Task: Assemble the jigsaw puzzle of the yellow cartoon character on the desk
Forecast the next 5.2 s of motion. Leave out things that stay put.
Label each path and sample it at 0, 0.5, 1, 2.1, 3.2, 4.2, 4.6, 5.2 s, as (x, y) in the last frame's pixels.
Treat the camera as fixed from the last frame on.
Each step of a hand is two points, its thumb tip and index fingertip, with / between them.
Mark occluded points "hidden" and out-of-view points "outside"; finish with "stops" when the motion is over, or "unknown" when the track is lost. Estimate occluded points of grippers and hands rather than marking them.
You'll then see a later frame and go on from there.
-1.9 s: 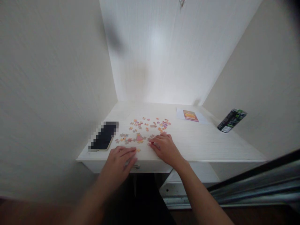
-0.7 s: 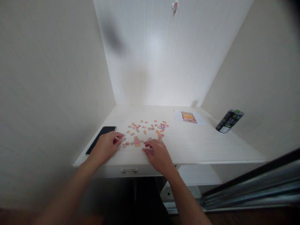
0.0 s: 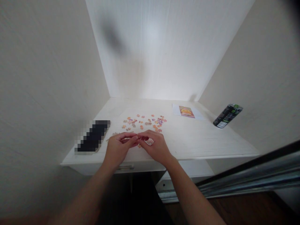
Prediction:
left hand: (138, 137)/(136, 135) (135, 142)/(138, 139) (134, 141)/(137, 139) (133, 141)/(136, 138) (128, 142)/(134, 138) (111, 135)/(114, 131) (123, 127)/(126, 124) (127, 127)/(127, 123)
right hand: (140, 141)/(137, 137) (141, 140)/(137, 141) (140, 142)/(137, 140) (141, 138)/(137, 137) (147, 145)/(144, 141) (164, 134)/(162, 131) (173, 131)/(172, 127) (172, 132)/(171, 128)

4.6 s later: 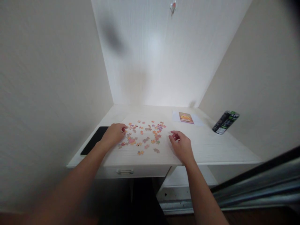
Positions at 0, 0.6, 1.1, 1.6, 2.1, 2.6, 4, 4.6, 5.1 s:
yellow puzzle piece with a black eye: (141, 153) (141, 153) (141, 153) (141, 153) (141, 153) (141, 153) (141, 153) (141, 153) (137, 147)
pink and yellow puzzle piece: (126, 129) (127, 130) (131, 130) (129, 137) (135, 135) (134, 142) (135, 142) (135, 142) hidden
left hand: (125, 132)/(128, 129) (128, 132)/(128, 128) (128, 137)/(130, 132) (131, 141)/(131, 137) (134, 135)/(134, 134) (132, 143)/(134, 141) (133, 143)/(136, 141) (129, 141)/(133, 139) (132, 144)/(136, 142)
right hand: (171, 136)/(171, 132) (171, 137)/(170, 133) (170, 137)/(170, 134) (160, 136)/(159, 134) (138, 140)/(135, 138) (138, 143)/(135, 143) (145, 137)/(141, 137) (142, 149)/(141, 147) (138, 148)/(136, 147)

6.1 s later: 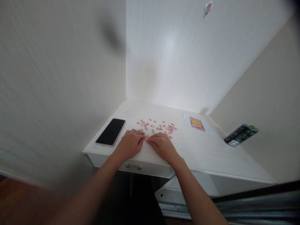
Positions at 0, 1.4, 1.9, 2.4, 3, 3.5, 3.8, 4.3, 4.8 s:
yellow puzzle piece with a black eye: (147, 141) (150, 147) (146, 150) (145, 149) (143, 148) (142, 147) (143, 142) stops
left hand: (144, 139)/(147, 139) (141, 138)/(146, 136) (140, 138)/(145, 135) (138, 148)/(143, 140) (145, 150)/(146, 145) (142, 146)/(144, 142) (142, 143)/(145, 140) (144, 139)/(147, 139) (140, 140)/(142, 138)
right hand: (149, 142)/(147, 143) (153, 147)/(150, 144) (150, 148)/(146, 145) (147, 151)/(145, 144) (157, 139)/(154, 134) (157, 140)/(154, 136) (156, 140)/(154, 136) (153, 142)/(151, 140) (152, 142)/(151, 141)

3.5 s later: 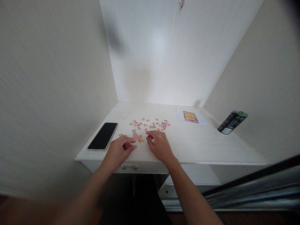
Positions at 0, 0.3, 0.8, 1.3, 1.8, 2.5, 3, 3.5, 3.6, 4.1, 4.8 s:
yellow puzzle piece with a black eye: (135, 147) (136, 142) (135, 141) (134, 141) (135, 142) (136, 145) stops
yellow puzzle piece with pink edge: hidden hidden hidden hidden hidden hidden hidden hidden hidden (157, 122) (140, 135)
left hand: (135, 146)/(136, 142) (134, 143)/(137, 140) (136, 139)/(140, 139) (132, 140)/(134, 138) (137, 145)/(134, 139) (122, 142)/(124, 137) (128, 141)/(129, 140) (121, 143)/(128, 142) (121, 143)/(128, 142) (122, 141)/(127, 139) (132, 143)/(132, 135)
right hand: (149, 138)/(146, 134) (148, 138)/(146, 135) (146, 140)/(144, 139) (145, 141)/(143, 140) (146, 140)/(144, 139) (171, 128)/(167, 133) (179, 130)/(173, 132) (167, 127)/(165, 127) (165, 126)/(163, 125) (163, 127)/(157, 124) (141, 134)/(144, 130)

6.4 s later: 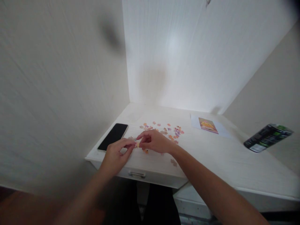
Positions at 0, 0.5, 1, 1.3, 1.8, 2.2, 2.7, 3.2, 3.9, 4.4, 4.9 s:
yellow puzzle piece with a black eye: (146, 151) (146, 151) (146, 151) (146, 151) (146, 151) (146, 151) (146, 151) (145, 154) (144, 148) (143, 145) (143, 146)
yellow puzzle piece with pink edge: (138, 144) (139, 142) (145, 143) (145, 144) (147, 144) (147, 144) (146, 144) stops
left hand: (135, 147)/(137, 145) (139, 143)/(137, 138) (143, 144)/(147, 142) (143, 145)/(145, 143) (144, 148)/(144, 145) (143, 149)/(145, 145) (142, 148)/(142, 145) (147, 154)/(146, 153) (143, 149)/(142, 147) (142, 146)/(140, 141) (144, 149)/(144, 142)
right hand: (140, 146)/(137, 142) (139, 145)/(137, 142) (148, 144)/(145, 142) (148, 144)/(145, 141) (149, 144)/(145, 141) (149, 144)/(145, 141) (148, 142)/(145, 140) (148, 136)/(147, 136) (148, 136)/(146, 136) (146, 141)/(144, 140) (147, 146)/(143, 145)

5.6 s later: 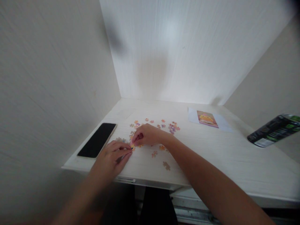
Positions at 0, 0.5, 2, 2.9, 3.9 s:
small orange-pink puzzle piece: hidden hidden (163, 120) (161, 124) (136, 144)
left hand: (131, 155)/(134, 152) (127, 151)/(128, 147) (125, 150)/(127, 145) (126, 151)/(127, 146) (128, 156)/(133, 149)
right hand: (136, 144)/(133, 144) (137, 129)/(137, 130) (171, 120)/(168, 119) (162, 126)/(161, 125) (142, 145)/(139, 145)

